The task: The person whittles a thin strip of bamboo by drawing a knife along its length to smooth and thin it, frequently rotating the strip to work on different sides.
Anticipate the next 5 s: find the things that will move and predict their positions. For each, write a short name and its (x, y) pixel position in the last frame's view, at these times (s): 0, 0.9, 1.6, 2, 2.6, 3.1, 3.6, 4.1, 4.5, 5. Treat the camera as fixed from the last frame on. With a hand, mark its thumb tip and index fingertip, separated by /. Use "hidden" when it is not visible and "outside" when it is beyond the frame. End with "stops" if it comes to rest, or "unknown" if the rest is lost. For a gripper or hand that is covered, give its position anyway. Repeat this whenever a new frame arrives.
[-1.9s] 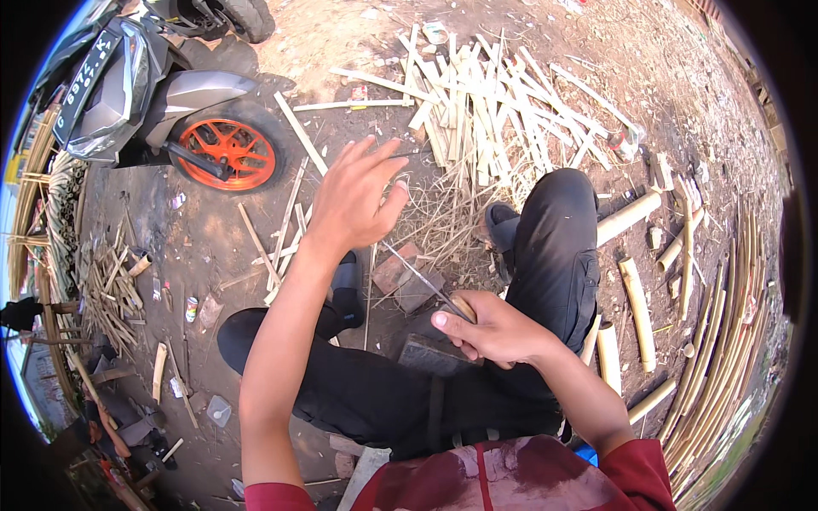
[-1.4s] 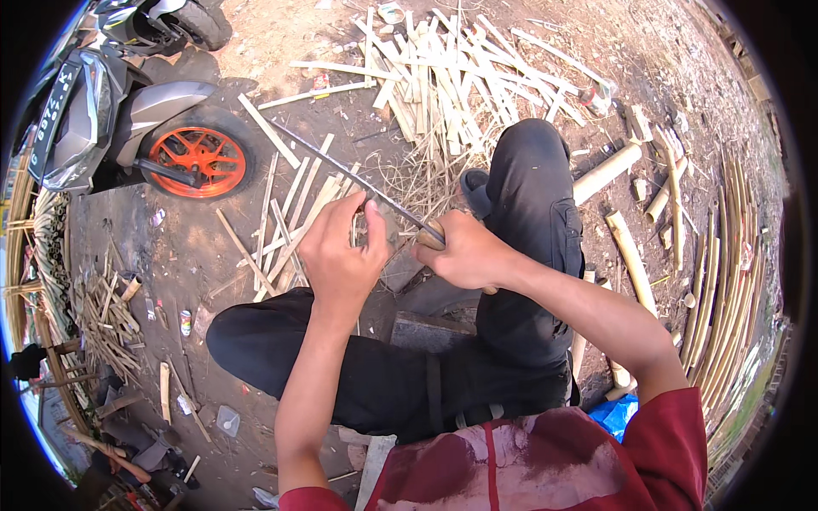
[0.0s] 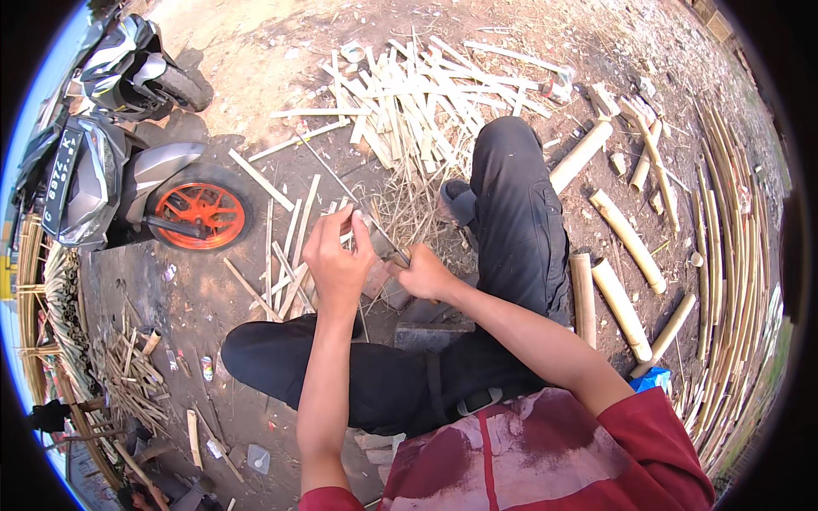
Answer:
long knife with wooden handle: (362, 211) (368, 237) (363, 239) (346, 215) (346, 247) (350, 240) (361, 249) (362, 247) (345, 255) (364, 231)
thin bamboo strip: (349, 236) (347, 248) (323, 252) hidden hidden hidden hidden hidden hidden (316, 268)
left hand: (354, 215)/(349, 208) (356, 237)/(345, 234) (331, 225)/(321, 226) (328, 201)/(318, 203) (310, 239)/(300, 237) (316, 226)/(307, 226) (319, 231)/(309, 230) (316, 225)/(305, 224) (276, 241)/(267, 241) (306, 275)/(294, 267)
right hand: (390, 265)/(403, 276) (379, 277)/(393, 288) (376, 270)/(389, 279) (387, 243)/(399, 240) (391, 278)/(398, 273) (391, 252)/(402, 246) (412, 274)/(417, 268) (411, 280)/(416, 276) (416, 249)/(423, 254) (380, 277)/(385, 277)

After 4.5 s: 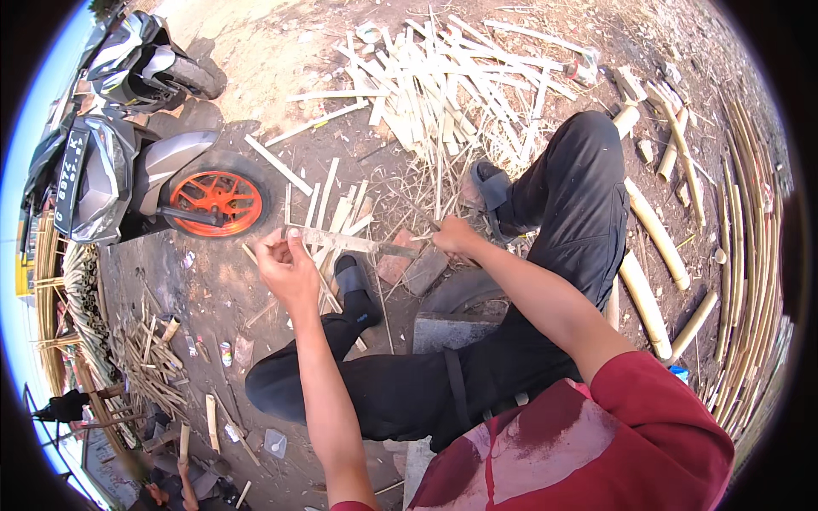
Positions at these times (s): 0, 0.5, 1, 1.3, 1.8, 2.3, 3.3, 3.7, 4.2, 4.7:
long knife with wooden handle: (364, 244) (382, 221) (301, 236) (298, 233) (291, 229) (292, 190) (337, 240) (330, 227) (352, 247) (342, 241)
thin bamboo strip: hidden (332, 262) (337, 255) (336, 250) (340, 247) (346, 236) (337, 243) (353, 241) (339, 251) (335, 250)
left hand: (289, 234)/(281, 234) (321, 269)/(308, 261) (324, 268)/(324, 266) (322, 262)/(322, 264) (323, 264)/(322, 264) (323, 246)/(325, 252) (307, 260)/(309, 265) (324, 259)/(323, 259) (304, 275)/(314, 280) (298, 264)/(306, 276)
right hand: (438, 237)/(445, 242) (399, 269)/(404, 268) (356, 272)/(380, 300) (351, 272)/(372, 302) (345, 271)/(370, 293) (356, 229)/(373, 256) (375, 263)/(391, 293) (374, 254)/(388, 289) (386, 271)/(410, 301) (387, 264)/(409, 286)

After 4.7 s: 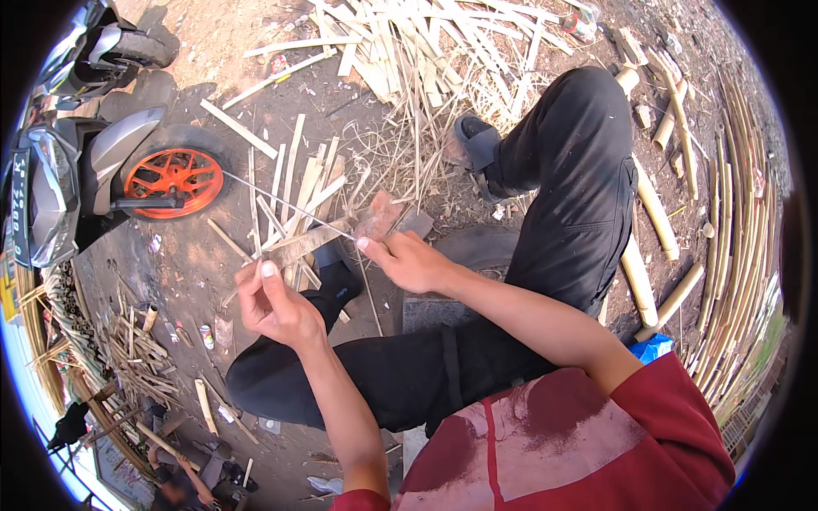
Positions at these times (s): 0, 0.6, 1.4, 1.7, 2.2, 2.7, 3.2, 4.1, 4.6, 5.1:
long knife with wooden handle: (313, 218) (369, 229) (308, 237) (301, 240) (294, 229) (330, 236) (367, 225) (409, 232) (330, 218) (342, 229)
thin bamboo strip: (307, 241) (297, 247) (319, 254) (311, 244) (318, 238) (304, 243) (300, 246) (298, 249) (297, 241) (291, 244)
left hand: (264, 264)/(276, 278) (227, 275)/(250, 277) (233, 286)/(263, 287) (229, 274)/(256, 277) (237, 269)/(259, 272) (216, 280)/(236, 282) (219, 273)/(239, 279) (207, 285)/(225, 294) (237, 243)/(258, 244) (222, 245)/(249, 251)
right hand: (369, 243)/(394, 263) (398, 240)/(421, 261) (345, 257)/(374, 286) (354, 262)/(380, 292) (348, 257)/(375, 279) (358, 246)/(390, 272) (379, 233)/(409, 264) (422, 239)/(446, 269) (366, 239)/(393, 278) (377, 238)/(404, 261)

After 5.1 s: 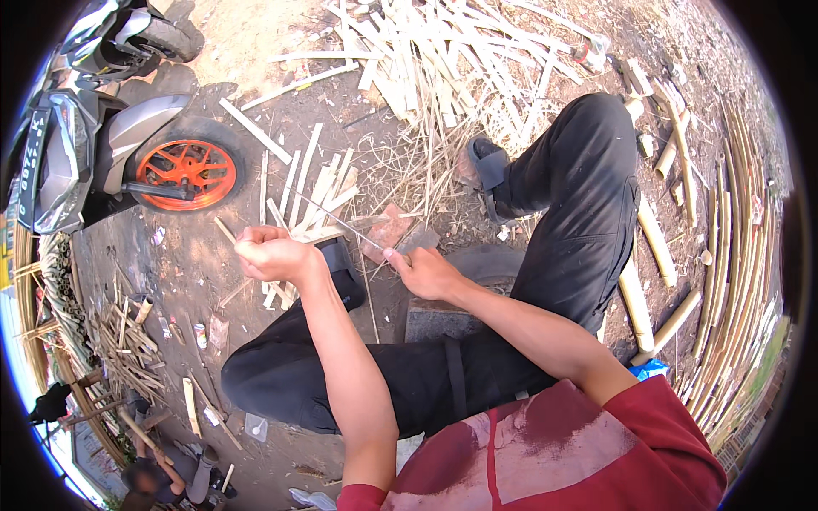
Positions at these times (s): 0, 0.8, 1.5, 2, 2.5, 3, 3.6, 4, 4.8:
long knife with wooden handle: (354, 231) (320, 158) (323, 118) (345, 161) (368, 209) (398, 228) (354, 191) (342, 180) (321, 166)
thin bamboo strip: (307, 236) (323, 210) (302, 208) (313, 211) (325, 200) (312, 208) (331, 207) (314, 196) (334, 211)
left hand: (237, 229)/(264, 239) (246, 191)/(270, 197) (244, 199)/(257, 208) (248, 190)/(268, 215) (268, 181)/(288, 202) (256, 199)/(270, 218) (251, 198)/(266, 218) (258, 201)/(263, 197) (344, 216)/(329, 200)
right hand: (389, 242)/(412, 269) (356, 181)/(377, 219) (358, 167)/(372, 196) (366, 227)/(373, 232) (387, 236)/(391, 238) (405, 251)/(411, 252) (376, 234)/(382, 232) (369, 223)/(385, 251) (383, 201)/(395, 257)

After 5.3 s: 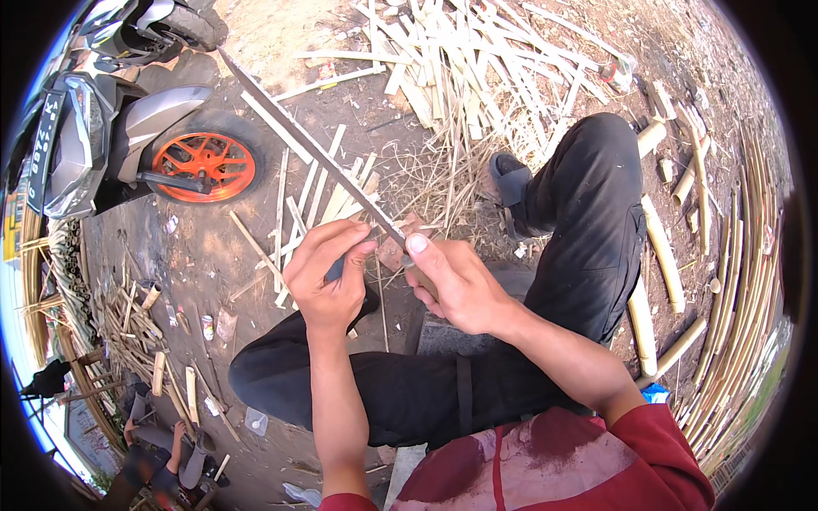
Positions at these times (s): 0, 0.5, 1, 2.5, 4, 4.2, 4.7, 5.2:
long knife with wooden handle: (348, 184) (352, 214) (365, 216) (386, 219) (354, 189) (310, 180) (363, 209) (343, 212)
thin bamboo strip: (380, 231) (381, 233) (387, 228) (362, 215) (364, 219) (374, 221) (373, 221) (361, 216)
left hand: (367, 238)/(363, 226) (350, 242)/(346, 234) (344, 243)/(344, 236) (304, 234)/(296, 226) (311, 235)/(300, 226) (323, 238)/(312, 231) (324, 237)/(314, 230) (297, 229)/(286, 227)
right hand: (416, 232)/(424, 291) (408, 253)/(420, 296) (414, 258)/(432, 289) (420, 245)/(433, 279) (397, 226)/(405, 269) (369, 219)/(380, 280) (403, 241)/(421, 284) (394, 244)/(416, 281)

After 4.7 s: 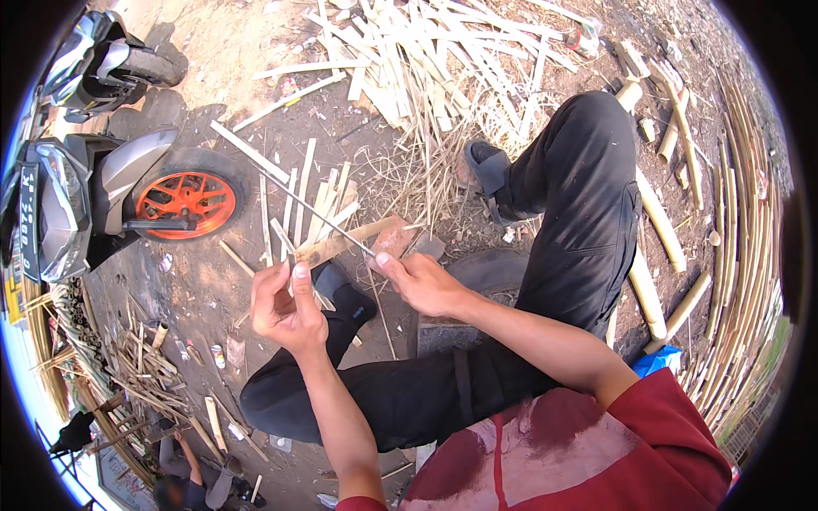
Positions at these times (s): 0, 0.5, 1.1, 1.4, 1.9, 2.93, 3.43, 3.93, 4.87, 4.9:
long knife with wooden handle: (335, 227) (319, 232) (355, 226) (390, 237) (406, 240) (338, 192) (331, 199) (321, 208) (307, 257) (299, 259)
thin bamboo strip: (343, 241) (333, 236) (330, 240) (316, 241) (310, 246) (303, 241) (304, 252) (305, 266) (305, 263) (312, 263)
left hand: (298, 265)/(287, 260) (273, 262)/(263, 261) (267, 271)/(256, 268) (245, 272)/(235, 272) (234, 279)/(228, 280) (222, 270)/(222, 270) (216, 262)/(215, 261) (277, 275)/(257, 263) (268, 286)/(261, 280) (269, 288)/(261, 281)
right hand: (378, 253)/(405, 290) (373, 255)/(403, 286) (385, 244)/(410, 273) (406, 247)/(427, 281) (414, 249)/(430, 276) (345, 209)/(363, 219) (236, 179)/(265, 186) (347, 215)/(384, 248) (354, 278)/(387, 301) (347, 280)/(382, 304)

